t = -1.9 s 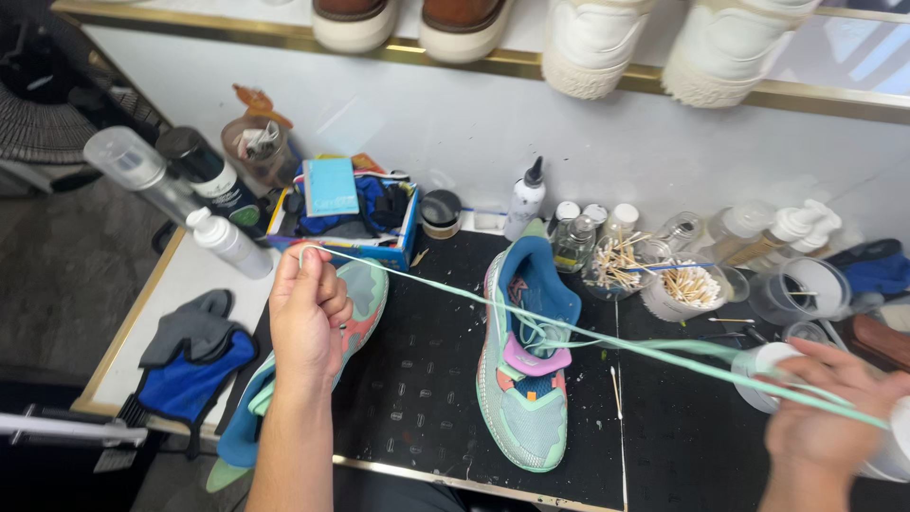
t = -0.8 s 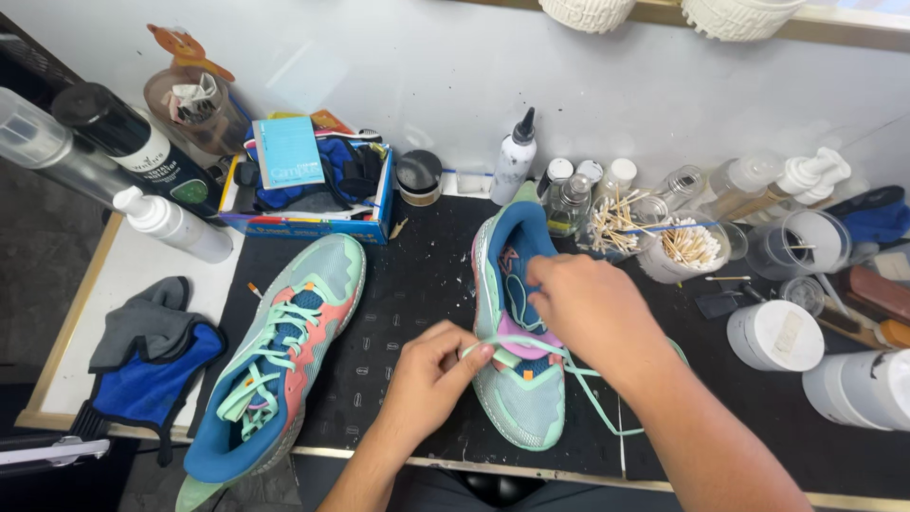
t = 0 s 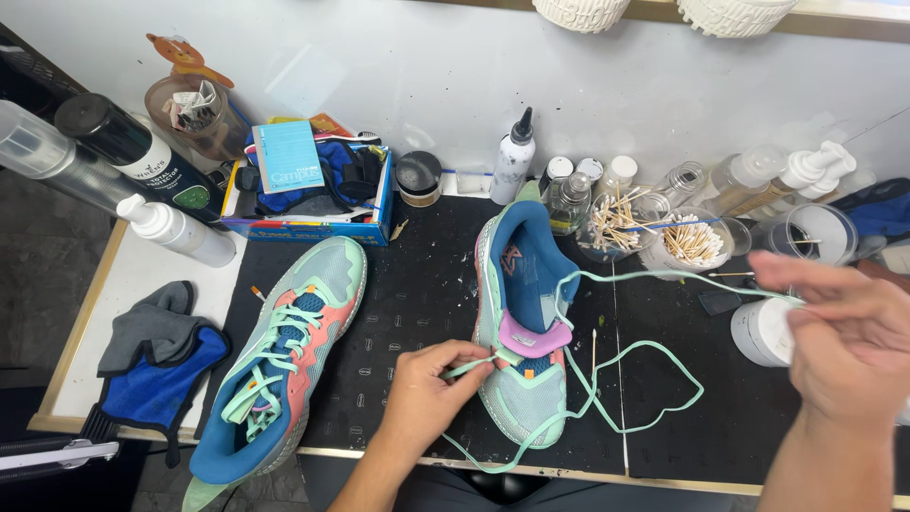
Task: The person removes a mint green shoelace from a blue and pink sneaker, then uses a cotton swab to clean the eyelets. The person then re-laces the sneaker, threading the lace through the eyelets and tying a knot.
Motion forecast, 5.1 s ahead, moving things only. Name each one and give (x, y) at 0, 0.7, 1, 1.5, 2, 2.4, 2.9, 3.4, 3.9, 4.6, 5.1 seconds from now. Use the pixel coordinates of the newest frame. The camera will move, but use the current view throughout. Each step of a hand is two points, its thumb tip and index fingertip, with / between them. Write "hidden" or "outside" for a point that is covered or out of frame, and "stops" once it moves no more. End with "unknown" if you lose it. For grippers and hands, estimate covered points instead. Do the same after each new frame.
mint green shoelace: (597, 395) (662, 352) (665, 350) (671, 353) (670, 346) (639, 365) stops
mint, blue and pink sneaker: (523, 327) (523, 327) (530, 323) (531, 323) (534, 314) (526, 311) (524, 304) (501, 315) (512, 320) stops
left hand: (488, 365)/(488, 351) (489, 370)/(483, 363) (512, 375)/(505, 344) (530, 263)/(514, 250) (559, 293)/(555, 248) (543, 277)/(539, 261) (568, 364)/(541, 326) (544, 362)/(513, 349) (575, 219)/(567, 181) (593, 192)/(585, 166) (592, 194)/(586, 169)
right hand: (783, 308)/(801, 312) (580, 374)/(562, 356) (567, 375)/(562, 362) (578, 346)/(579, 336) (578, 337)/(574, 327) (635, 310)/(641, 299) (672, 244)/(680, 240) (687, 244)/(689, 236) (735, 260)/(735, 239) (654, 237)/(661, 210) (664, 229)/(685, 217)

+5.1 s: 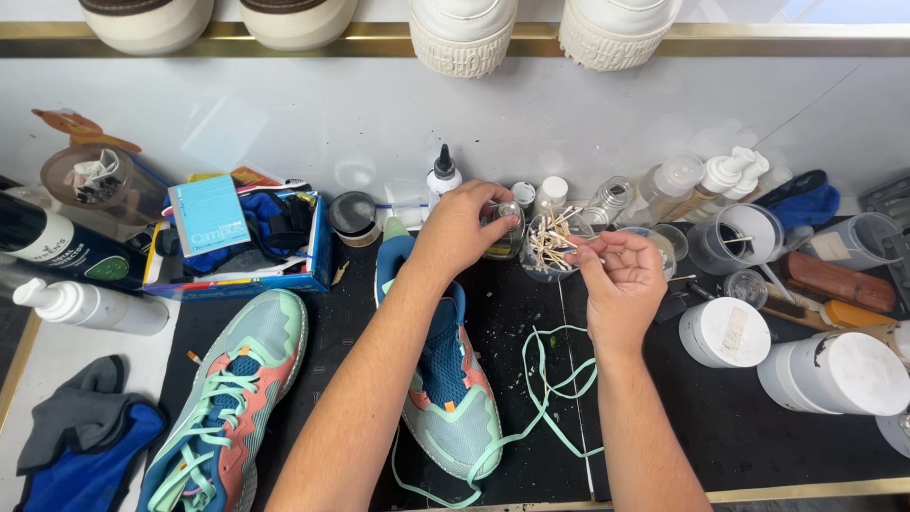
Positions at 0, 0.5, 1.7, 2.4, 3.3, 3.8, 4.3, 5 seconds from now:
wooden cotton swab: (583, 246) (585, 236) (545, 217) (554, 264) (505, 378) (517, 389) stops
left hand: (516, 224)/(509, 201) (515, 225)/(510, 199) (519, 227)/(512, 198) (406, 360)/(376, 321) (442, 350)/(377, 291) (469, 349)/(398, 288) (473, 351)/(401, 290) (479, 372)/(467, 296)
right hand: (587, 251)/(604, 238) (582, 234)/(586, 228) (543, 216)/(551, 219) (570, 263)/(574, 266) (506, 383)/(514, 375) (512, 392)/(526, 385) (514, 392)/(525, 383) (520, 390)/(532, 381)

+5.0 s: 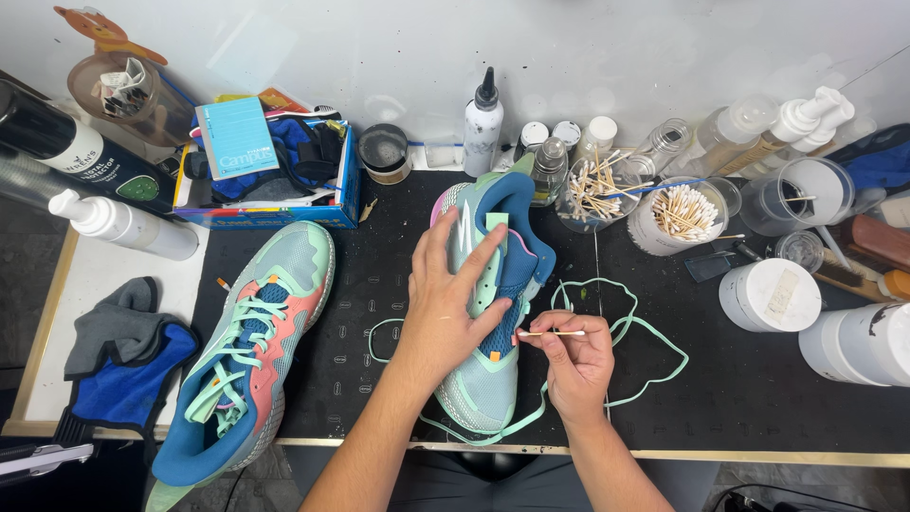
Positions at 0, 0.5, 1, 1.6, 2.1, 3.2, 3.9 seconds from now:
wooden cotton swab: (550, 333) (545, 336) (541, 348) (545, 363) (562, 348) (557, 360) (570, 337)
left hand: (508, 313)/(502, 232) (515, 335)/(518, 251) (495, 361)/(520, 266) (511, 361)/(519, 266) (525, 349)/(524, 255) stops
right hand: (548, 335)/(562, 327) (541, 338)/(556, 331) (539, 351)/(553, 345) (540, 366)/(560, 359) (559, 350)/(578, 346) (542, 353)/(568, 353) (569, 340)/(586, 336)

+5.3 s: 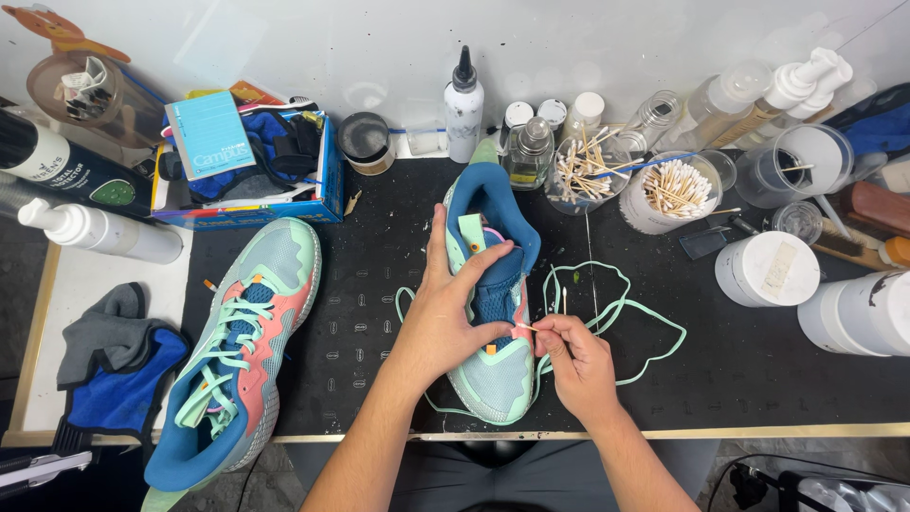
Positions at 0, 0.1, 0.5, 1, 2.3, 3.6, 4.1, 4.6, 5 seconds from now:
mint, blue and pink sneaker: (489, 292) (489, 292) (488, 293) (490, 291) (467, 265) stops
wooden cotton swab: (537, 330) (538, 332) (537, 335) (560, 318) (561, 240) (507, 305) stops
left hand: (513, 340)/(512, 246) (514, 342)/(507, 245) (517, 342)/(509, 246) (506, 342)/(491, 327) (469, 287)/(474, 288) (480, 318)/(475, 308) stops
right hand: (541, 335)/(536, 329) (541, 335)/(536, 330) (541, 335)/(536, 330) (564, 322)/(558, 312) (566, 243)/(561, 238) (504, 310)/(498, 304) stops

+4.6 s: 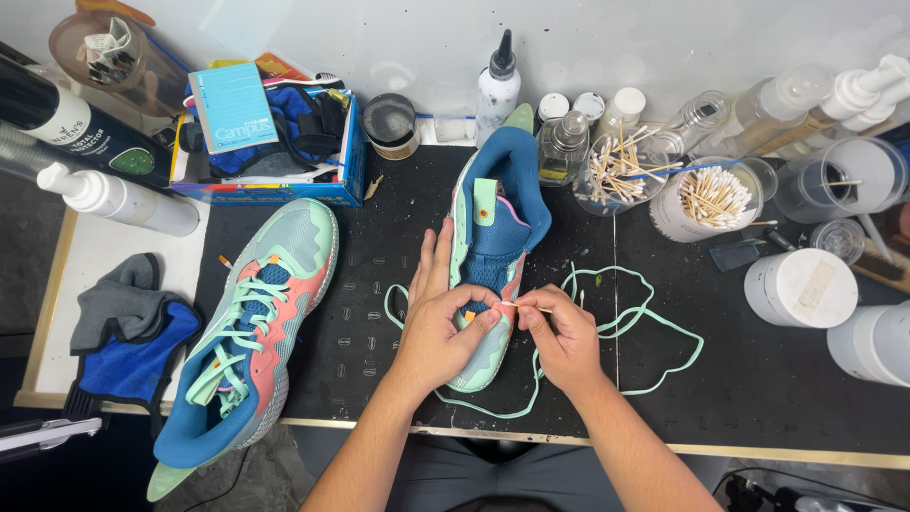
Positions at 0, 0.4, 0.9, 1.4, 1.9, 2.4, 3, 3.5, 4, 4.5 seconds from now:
wooden cotton swab: (526, 306) (524, 310) (526, 308) (524, 310) (525, 311) (519, 313) (533, 296) (540, 290) stops
left hand: (499, 317)/(494, 308) (499, 320)/(494, 307) (498, 322)/(493, 307) (501, 318)/(495, 303) (504, 318)/(498, 305) (504, 318)/(496, 307) (497, 306)/(494, 282) (507, 280)/(503, 278) stops
right hand: (520, 312)/(514, 306) (521, 312)/(517, 306) (522, 314)/(517, 307) (521, 313)/(516, 306) (522, 314)/(519, 307) (514, 316)/(518, 308) (536, 301)/(534, 293) (535, 294)/(534, 286) stops

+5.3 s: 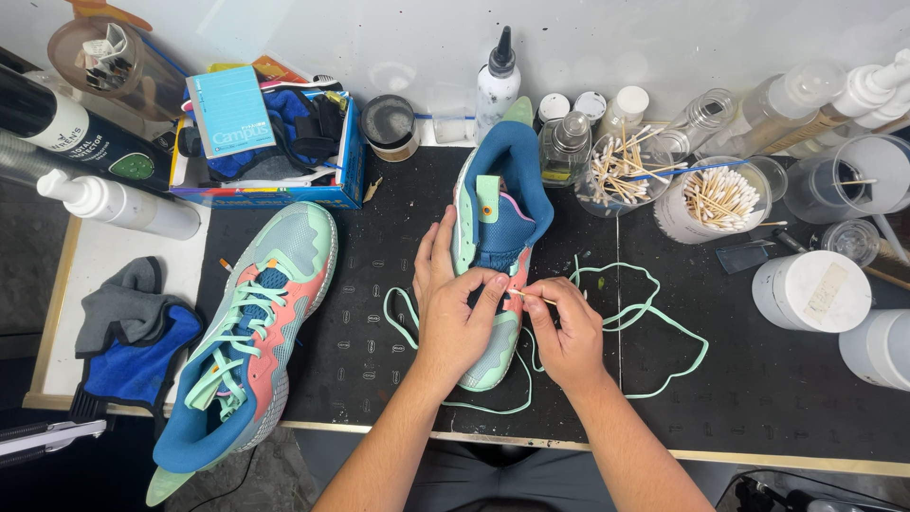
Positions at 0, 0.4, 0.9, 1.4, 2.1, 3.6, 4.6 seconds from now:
mint, blue and pink sneaker: (495, 256) (495, 256) (499, 261) (501, 271) (449, 271) (440, 237) (451, 235)
wooden cotton swab: (532, 296) (533, 293) (551, 292) (544, 297) (564, 297) (521, 349) (523, 323)
left hand: (507, 284)/(502, 283) (505, 284)/(500, 284) (504, 292)/(499, 291) (500, 301)/(496, 300) (400, 302)/(409, 286) (479, 364)/(446, 309) (487, 372)/(458, 311)
right hand: (529, 297)/(529, 290) (527, 296)/(529, 289) (549, 293)/(541, 286) (541, 299)/(534, 293) (569, 299)/(570, 298) (508, 351)/(517, 341) (511, 325)/(516, 317)

